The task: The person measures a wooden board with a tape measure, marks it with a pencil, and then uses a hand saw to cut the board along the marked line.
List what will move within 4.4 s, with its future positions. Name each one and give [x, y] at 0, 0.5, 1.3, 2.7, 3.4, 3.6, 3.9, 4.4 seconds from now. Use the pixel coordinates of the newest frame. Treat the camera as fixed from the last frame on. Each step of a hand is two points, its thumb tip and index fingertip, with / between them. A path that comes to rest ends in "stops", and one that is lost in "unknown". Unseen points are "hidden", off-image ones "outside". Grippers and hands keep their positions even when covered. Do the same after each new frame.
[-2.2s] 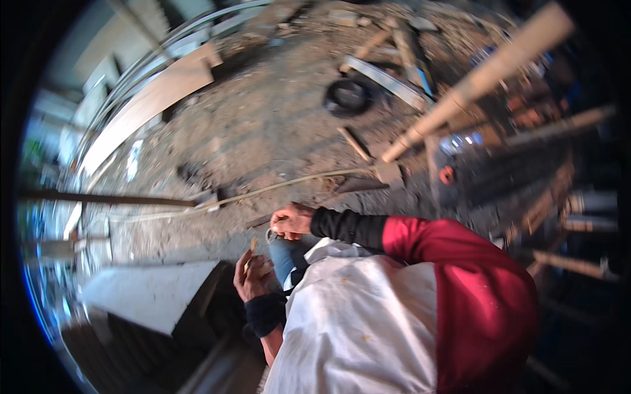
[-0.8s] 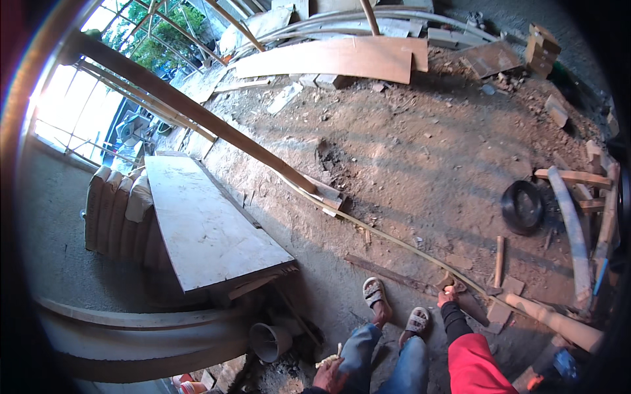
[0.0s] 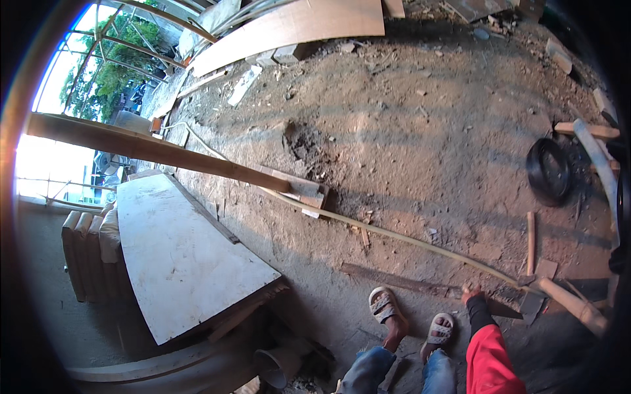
hand saw with wooden handle: [488, 303] [523, 317] hidden [281, 32] [238, 27] [234, 28] [213, 37] [236, 61]
long reddish plywood board: [286, 26] [286, 26] [286, 26] [286, 26] [286, 26] [286, 26] [286, 26] [255, 61]
left hand: outside [318, 379]/[312, 360] [279, 255]/[285, 253] [206, 105]/[210, 110] [187, 66]/[191, 66] [198, 56]/[202, 54] [219, 43]/[222, 41] [236, 41]/[238, 40]
right hand: [464, 294]/[482, 283] [493, 335]/[503, 320] [475, 161]/[478, 165] [280, 33]/[285, 32] [235, 28]/[244, 26] [227, 32]/[232, 30] [203, 38]/[206, 39] [230, 60]/[234, 60]

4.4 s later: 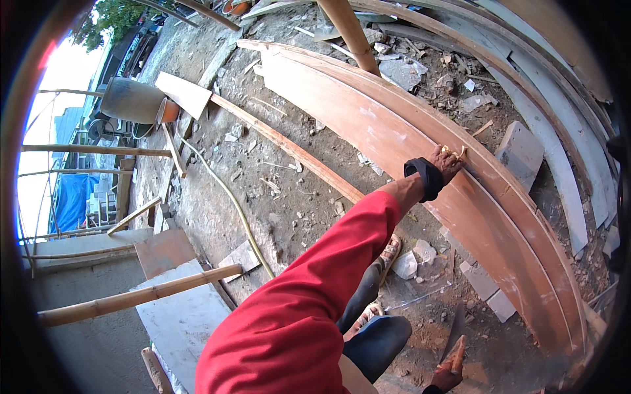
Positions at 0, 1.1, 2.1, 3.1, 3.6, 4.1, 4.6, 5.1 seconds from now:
hand saw with wooden handle: [455, 340] [451, 351] [446, 352] [438, 352] [414, 362] [394, 328] [384, 313] [374, 317]
long reddish plywood board: [434, 187] [461, 213] [495, 254] [426, 260] [433, 244] [413, 232] [413, 226] [420, 219]
left hand: [454, 169]/[459, 165] [467, 234]/[471, 224] [454, 224]/[458, 219] [420, 279]/[422, 271] [426, 258]/[430, 250] [403, 243]/[407, 230] [404, 234]/[411, 224] [411, 235]/[417, 228]
right hand: [451, 361]/[455, 358] [444, 369]/[449, 365] [438, 359]/[442, 358] [424, 368]/[428, 365] [381, 379]/[385, 378] [367, 354]/[373, 353] [361, 340]/[369, 341] [362, 349]/[379, 344]

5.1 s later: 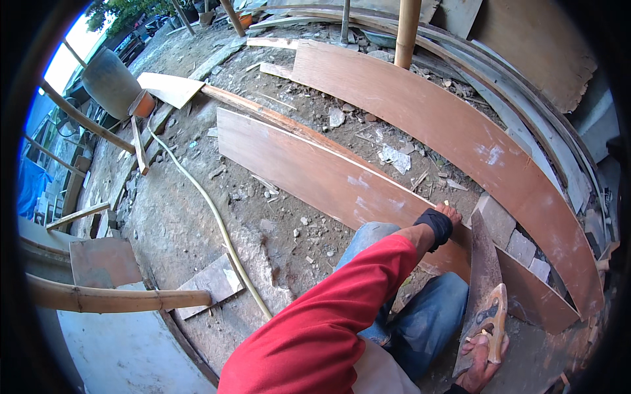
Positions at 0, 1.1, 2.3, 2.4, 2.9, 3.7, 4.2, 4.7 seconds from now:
hand saw with wooden handle: [484, 291] [481, 287] [475, 291] [474, 289] [473, 275] [475, 273] [475, 278] [473, 280]
long reddish plywood board: [429, 231] [423, 227] [436, 239] [436, 239] [437, 239] [439, 242] stops
right hand: [486, 338]/[497, 324] [474, 339]/[491, 324] [453, 345]/[476, 332] [454, 334]/[476, 322] [455, 311]/[475, 298] [459, 312]/[475, 299] [461, 316]/[477, 300] [452, 326]/[470, 312]

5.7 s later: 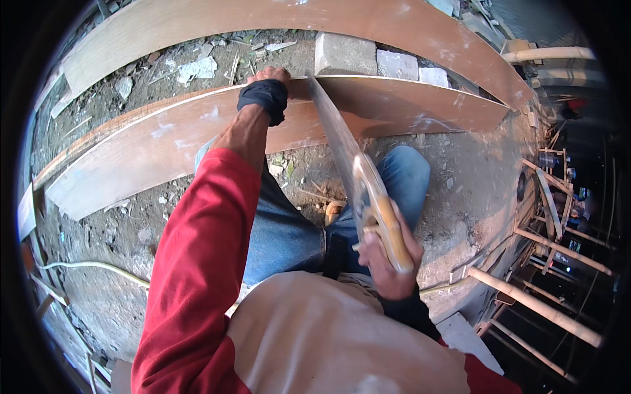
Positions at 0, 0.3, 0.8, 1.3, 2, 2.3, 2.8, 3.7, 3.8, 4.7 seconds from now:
hand saw with wooden handle: [355, 165] [326, 82] [316, 70] [317, 71] [351, 165] [318, 76] [355, 165] [485, 117] [484, 113] [498, 213]
long reddish plywood board: [291, 114] [296, 109] [293, 111] [294, 111] [295, 112] [296, 114] [294, 114] [344, 114] [332, 116] [399, 151]
left hand: [285, 93]/[283, 80] [288, 93]/[283, 76] [287, 92]/[284, 78] [287, 92]/[284, 78] [287, 91]/[284, 76] [289, 92]/[285, 77] [295, 93]/[291, 78] [324, 100]/[316, 89] [322, 102]/[315, 90] [415, 142]/[412, 137]
right hand: [361, 200]/[371, 166] [336, 123]/[337, 103] [322, 105]/[327, 89] [323, 105]/[324, 92] [360, 220]/[372, 187] [324, 106]/[327, 92] [367, 231]/[384, 195] [489, 146]/[473, 124] [488, 143]/[473, 125] [511, 259]/[520, 231]

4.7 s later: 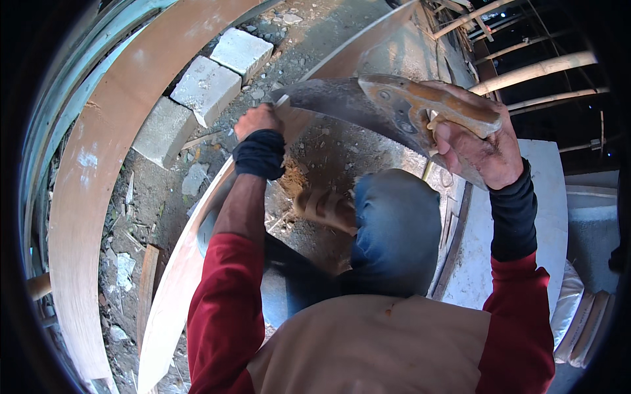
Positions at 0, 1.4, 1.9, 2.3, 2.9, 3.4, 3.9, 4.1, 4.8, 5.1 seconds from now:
hand saw with wooden handle: [380, 106] [410, 124] [406, 128] [376, 107] [379, 104] [401, 126] [404, 133] [407, 130] [402, 109] [393, 107]
long reddish plywood board: [271, 138] [304, 121] [311, 118] [314, 118] [307, 119] [310, 118] [296, 129] [297, 129] [246, 111] [251, 104]
left hand: [270, 118]/[265, 116] [303, 111]/[287, 98] [308, 109]/[288, 98] [310, 109]/[291, 97] [298, 105]/[291, 102] [297, 106]/[285, 92] [309, 159]/[305, 142] [312, 156]/[310, 138] [240, 97]/[233, 87] [242, 90]/[226, 82]
right hand: [447, 133]/[425, 87] [446, 159]/[440, 139] [433, 152]/[427, 134] [399, 134]/[395, 115] [409, 131]/[409, 114] [437, 176]/[439, 160] [433, 168]/[433, 151] [439, 165]/[438, 147] [434, 152]/[432, 130] [425, 149]/[425, 126]

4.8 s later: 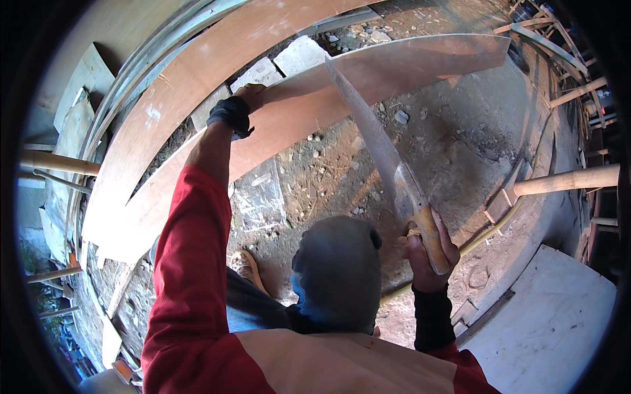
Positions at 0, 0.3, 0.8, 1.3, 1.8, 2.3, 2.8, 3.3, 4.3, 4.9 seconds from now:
hand saw with wooden handle: [391, 165] [376, 159] [378, 162] [360, 182] [362, 185] [363, 190] [368, 179] [365, 175] [369, 181] [378, 195]
long reddish plywood board: [271, 120] [279, 114] [304, 163] [314, 174] [317, 175] [316, 179] [316, 176] [307, 163] [317, 158] [321, 155]
left hand: [265, 106]/[266, 95] [271, 100]/[263, 90] [302, 174]/[319, 153] [327, 203]/[332, 184] [326, 205]/[332, 185] [306, 164]/[292, 147] [298, 159]/[287, 148] [297, 149]/[288, 141] [315, 143]/[305, 122] [318, 147]/[308, 125]
right hand: [413, 240]/[428, 210] [400, 230]/[416, 200] [403, 221]/[413, 191] [381, 219]/[386, 199] [382, 223]/[388, 202] [383, 227]/[389, 209] [392, 229]/[397, 213] [391, 233]/[402, 207] stops

